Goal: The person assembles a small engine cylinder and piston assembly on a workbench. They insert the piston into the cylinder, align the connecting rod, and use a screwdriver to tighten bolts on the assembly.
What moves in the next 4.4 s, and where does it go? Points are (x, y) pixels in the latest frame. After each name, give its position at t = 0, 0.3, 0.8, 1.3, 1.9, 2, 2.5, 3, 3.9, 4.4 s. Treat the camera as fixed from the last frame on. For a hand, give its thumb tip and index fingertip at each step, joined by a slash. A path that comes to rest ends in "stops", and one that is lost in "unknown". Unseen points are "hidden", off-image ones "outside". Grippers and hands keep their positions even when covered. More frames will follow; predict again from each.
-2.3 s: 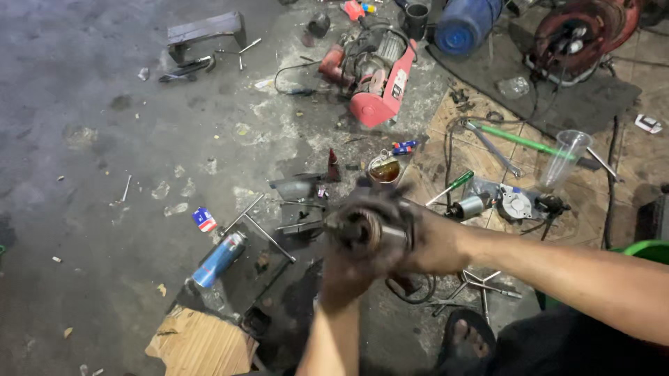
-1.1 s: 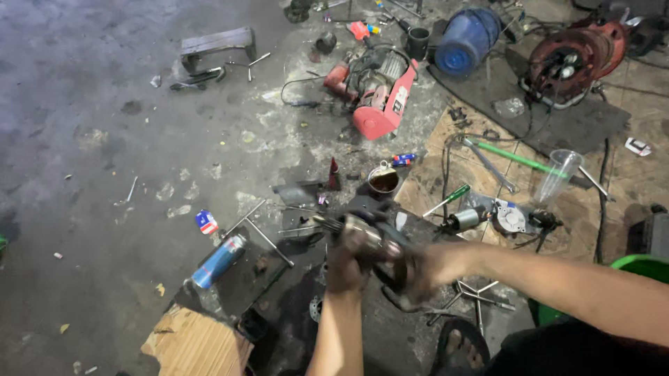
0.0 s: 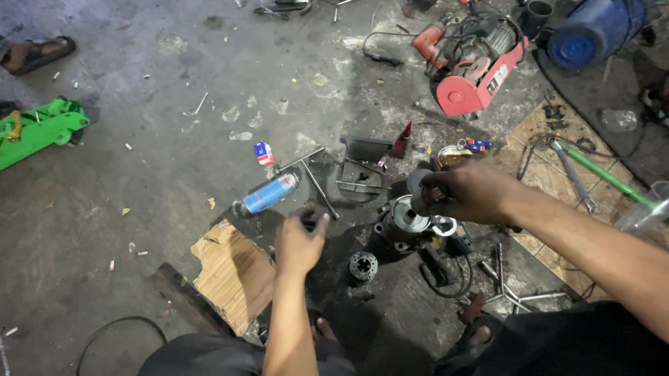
metal motor armature: (431, 194) (410, 194) (402, 191) (418, 191) (444, 191) (447, 197) (418, 194) hidden hidden hidden
cylindrical motor body with perforated plate: (363, 267) (363, 267) (363, 267) (369, 254) (413, 243) (430, 234) (416, 172) (429, 143) (490, 172) (481, 186)
left hand: (325, 216)/(313, 212) (331, 219)/(318, 215) (350, 236)/(333, 226) (366, 262)/(365, 244) (406, 264)/(386, 222) (420, 256)/(397, 208) (415, 202)/(384, 144) (438, 171)/(407, 123) (497, 188)/(450, 164) (476, 221)/(461, 174)
right hand: (432, 212)/(429, 194) (407, 207)/(411, 195) (407, 199)/(409, 192) (417, 202)/(417, 196) (456, 213)/(446, 209) (457, 211)/(450, 205) (413, 195)/(424, 196) (479, 165)/(493, 170) (515, 170)/(516, 167) (501, 196)/(488, 175)

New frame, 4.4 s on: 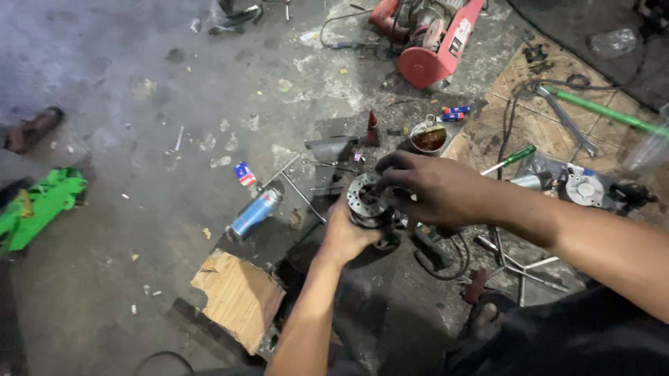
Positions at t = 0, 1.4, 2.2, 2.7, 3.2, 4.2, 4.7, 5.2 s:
cylindrical motor body with perforated plate: (368, 200) (335, 184) (325, 196) (330, 191) (334, 190) (348, 182) (371, 186) (371, 192)
left hand: (392, 230)/(371, 178) (358, 198)/(327, 168) (354, 205)/(317, 178) (362, 195)/(316, 171) (366, 194)/(315, 169) (376, 188)/(335, 164) (394, 205)/(367, 167) (393, 219)/(366, 173)
right hand: (393, 207)/(375, 185) (351, 213)/(343, 183) (334, 204)/(324, 159) (340, 187)/(343, 175) (358, 189)/(335, 165) (483, 205)/(488, 201) (475, 273)/(484, 268) (493, 278)/(494, 271)

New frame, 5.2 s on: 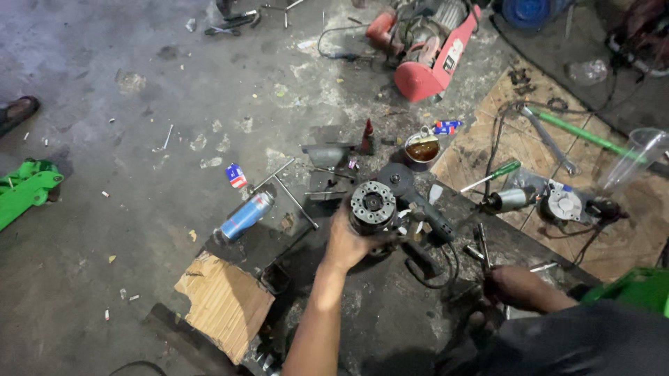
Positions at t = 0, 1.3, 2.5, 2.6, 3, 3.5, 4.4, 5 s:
cylindrical motor body with perforated plate: (372, 206) (355, 191) (340, 179) (340, 178) (336, 174) (326, 175) (324, 180) (329, 177)
slim metal pliers: (489, 274) (392, 173) (352, 182) (352, 177) (360, 175) (350, 174) (337, 170) (346, 172)
left hand: (393, 234)/(367, 187) (367, 204)/(368, 193) (355, 185)/(333, 163) (354, 182)/(332, 162) (349, 178)/(329, 158) (330, 180)/(318, 159) (325, 184)/(318, 160) (332, 182)/(323, 158)
right hand: (485, 295)/(485, 289) (383, 192)/(376, 187) (344, 193)/(354, 192) (346, 191)/(355, 194) (353, 187)/(358, 189) (356, 190)/(341, 180) (345, 169)/(331, 164) (351, 171)/(335, 164)

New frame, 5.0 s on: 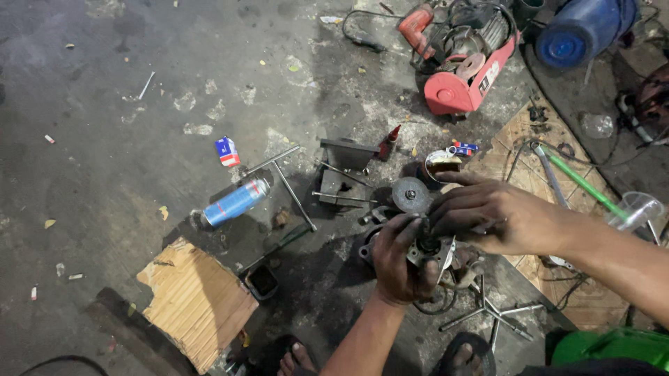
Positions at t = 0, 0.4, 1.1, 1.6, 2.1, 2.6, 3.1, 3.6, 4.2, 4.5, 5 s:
cylindrical motor body with perforated plate: (429, 249) (430, 244) (420, 245) (422, 244) (423, 242) (432, 235) (431, 227) (422, 240) (415, 250) stops
silver motor end cap: (559, 261) (559, 261) (559, 261) (559, 261) (559, 261) (559, 261) (559, 261) (559, 261) (570, 249) (577, 243) (475, 232)
slim metal pliers: (452, 247) (440, 240) (463, 228) (465, 245) (486, 236) (486, 242) (478, 236) (474, 297) (472, 316) stops
left hand: (435, 260)/(419, 218) (439, 256)/(418, 214) (433, 266)/(404, 227) (441, 263)/(406, 224) (440, 259)/(402, 226) (449, 246)/(415, 206) (453, 228)/(415, 200) (458, 250)/(423, 209) (438, 260)/(415, 218) (392, 227)/(378, 206) (398, 250)/(404, 228)
right hand: (458, 247)/(436, 231) (453, 235)/(438, 222) (446, 263)/(441, 237) (447, 253)/(444, 235) (466, 249)/(447, 236) (475, 231)/(443, 223) (506, 210)/(484, 209) (478, 303)/(478, 300) (570, 251)/(600, 253) (585, 233)/(603, 235) (530, 296)/(520, 223)

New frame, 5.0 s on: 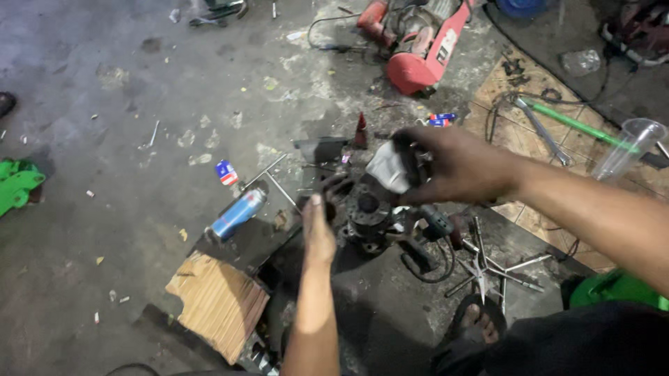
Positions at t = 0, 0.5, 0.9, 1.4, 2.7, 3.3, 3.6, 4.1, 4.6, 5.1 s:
cylindrical motor body with perforated plate: (368, 209) (356, 228) (359, 226) (363, 224) hidden (376, 209) stops
silver motor end cap: (393, 167) (345, 206) (351, 200) (354, 197) (311, 181) (383, 196) (383, 196) (383, 196) (384, 181) (363, 195)
long through bolt: (324, 176) (324, 176) (324, 176) (324, 176) (324, 176) (324, 176) (324, 176) (320, 141) (424, 144) hidden
long through bolt: (314, 152) (314, 152) (314, 152) (314, 152) (314, 152) (314, 152) (317, 147) (313, 133) (411, 138) hidden
left hand: (315, 195)/(333, 180) (311, 205)/(335, 184) (329, 196)/(337, 183) (334, 206)/(338, 181) (275, 168)/(321, 156) (282, 160)/(282, 173) (289, 156)/(287, 163) (250, 140)/(255, 144) (232, 93)/(238, 91) (324, 230)/(317, 223)
right hand: (407, 200)/(394, 138) (365, 235)/(341, 174) (368, 228)/(334, 174) (373, 228)/(333, 166) (297, 168)/(291, 112) (367, 116)/(367, 114) (340, 139)/(339, 132) (326, 127)/(326, 125) (358, 182)/(353, 175) (324, 222)/(322, 213)

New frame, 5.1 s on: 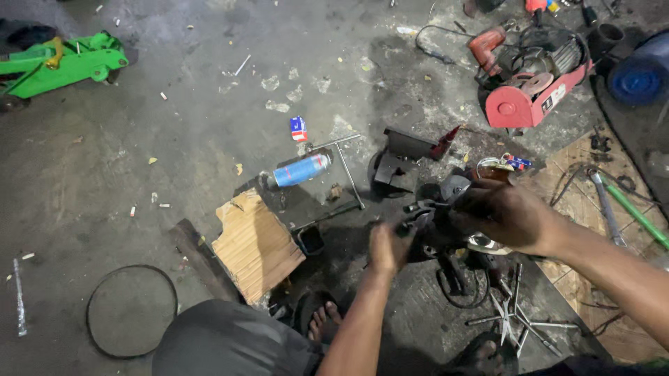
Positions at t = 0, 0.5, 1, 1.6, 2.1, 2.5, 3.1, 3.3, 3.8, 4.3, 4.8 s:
left hand: (417, 226)/(409, 217) (422, 246)/(423, 231) (421, 247)/(424, 229) (421, 250)/(415, 236) (434, 247)/(434, 230) (438, 246)/(441, 226) (438, 249)/(439, 228) (439, 248)/(440, 230) (439, 246)/(436, 225) (442, 243)/(440, 223) (448, 236)/(444, 217)
right hand: (460, 220)/(455, 212) (465, 229)/(459, 213) (470, 236)/(467, 218) (467, 233)/(472, 224) (485, 227)/(492, 216) (482, 224)/(500, 218) (482, 227)/(501, 225) (486, 227)/(494, 220) (485, 229)/(496, 219) (489, 226)/(492, 214) (479, 216)/(485, 204)

